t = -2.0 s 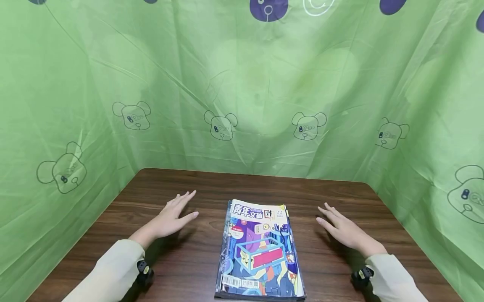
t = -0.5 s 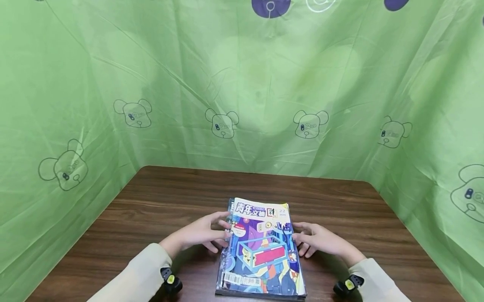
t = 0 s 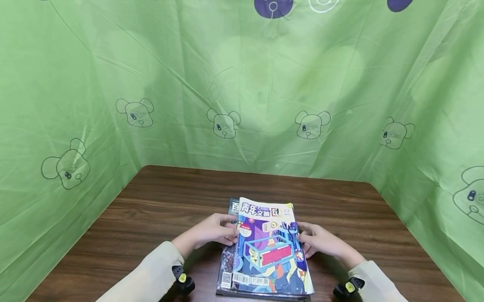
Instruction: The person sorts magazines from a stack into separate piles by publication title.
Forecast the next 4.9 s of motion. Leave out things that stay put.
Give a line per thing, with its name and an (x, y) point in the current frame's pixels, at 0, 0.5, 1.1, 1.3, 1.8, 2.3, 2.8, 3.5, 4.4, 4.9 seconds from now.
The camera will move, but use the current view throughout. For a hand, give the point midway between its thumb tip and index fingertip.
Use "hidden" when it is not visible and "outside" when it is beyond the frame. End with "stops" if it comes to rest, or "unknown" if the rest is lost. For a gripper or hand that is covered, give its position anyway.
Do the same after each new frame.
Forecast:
colorful illustrated magazine: (271, 246) (273, 243) (262, 238) (254, 235) (227, 228) (200, 223) (182, 222) (178, 226) stops
left hand: (236, 228) (240, 226) (232, 222) (224, 218) (201, 210) (174, 204) (156, 205) (151, 212) (150, 217) (159, 211)
right hand: (296, 233) (299, 229) (289, 226) (282, 224) (256, 219) (231, 214) (213, 212) (206, 215) (207, 220) (211, 215)

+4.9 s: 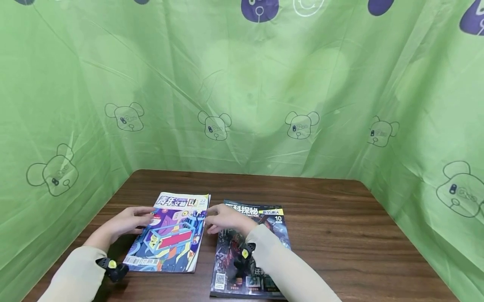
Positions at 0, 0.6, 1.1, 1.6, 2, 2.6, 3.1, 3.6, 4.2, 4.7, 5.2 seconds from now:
dark science magazine: (253, 248) (253, 248) (253, 248) (253, 248) (253, 248) (254, 247) (257, 246) (260, 244) (260, 239) (266, 236) (277, 232)
left hand: (151, 215) (177, 215) (200, 219) (213, 224) (215, 226) (217, 229) (219, 229) (221, 227) (225, 226) (229, 222) (241, 219)
right hand: (204, 218) (231, 216) (252, 220) (269, 223) (280, 223) (284, 231) (284, 232) (286, 228) (289, 224) (294, 222) (306, 218)

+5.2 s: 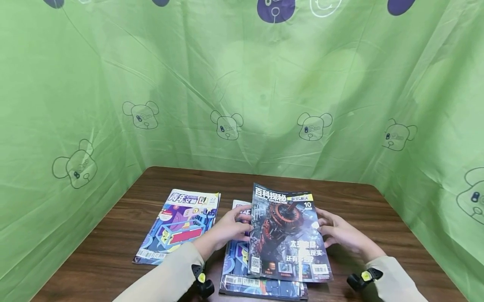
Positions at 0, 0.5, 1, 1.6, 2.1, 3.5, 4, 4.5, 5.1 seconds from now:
dark science magazine: (287, 232) (302, 230) (315, 227) (332, 226) (343, 228) (347, 236) stops
left hand: (251, 218) (265, 219) (278, 216) (296, 217) (308, 219) (314, 227) stops
right hand: (317, 220) (331, 219) (344, 215) (358, 215) (368, 216) unknown

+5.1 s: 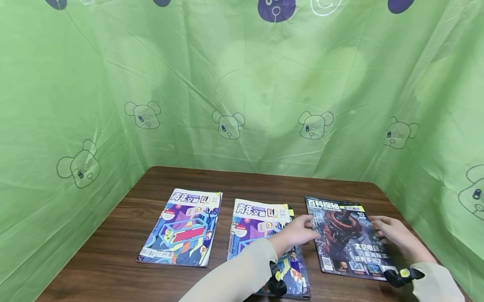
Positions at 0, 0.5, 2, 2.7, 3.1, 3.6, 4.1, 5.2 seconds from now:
colorful illustrated magazine: (265, 247) (265, 247) (265, 247) (265, 247) (264, 246) (269, 245) (274, 245) (276, 240)
left hand: (318, 228) (309, 224) (254, 220) (231, 226) (231, 226) (236, 226) (243, 228) (246, 227)
right hand: (375, 221) (358, 220) (313, 224) (304, 229) (302, 234) (300, 235) (300, 235) (302, 226)

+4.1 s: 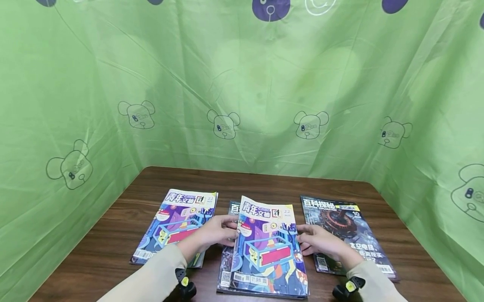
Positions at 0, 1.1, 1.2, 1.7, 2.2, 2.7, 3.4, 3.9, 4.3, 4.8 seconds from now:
colorful illustrated magazine: (269, 245) (272, 240) (270, 238) (255, 234) (237, 229) (215, 228) (193, 224) (184, 222) (182, 223) (178, 226)
left hand: (238, 228) (241, 227) (239, 226) (226, 220) (209, 214) (188, 211) (166, 208) (157, 208) (155, 208) (151, 213)
right hand: (296, 235) (298, 226) (296, 226) (284, 223) (267, 221) (246, 217) (224, 213) (214, 213) (212, 213) (207, 216)

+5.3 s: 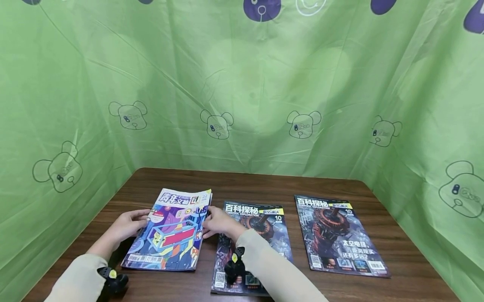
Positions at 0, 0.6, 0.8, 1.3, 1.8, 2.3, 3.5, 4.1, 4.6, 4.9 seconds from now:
left hand: (144, 217) (143, 218) (143, 215) (154, 212) (171, 215) (188, 217) (215, 226) (217, 229) (219, 231) (220, 232)
right hand: (202, 217) (204, 219) (204, 218) (209, 217) (222, 219) (239, 219) (281, 223) (286, 226) stops

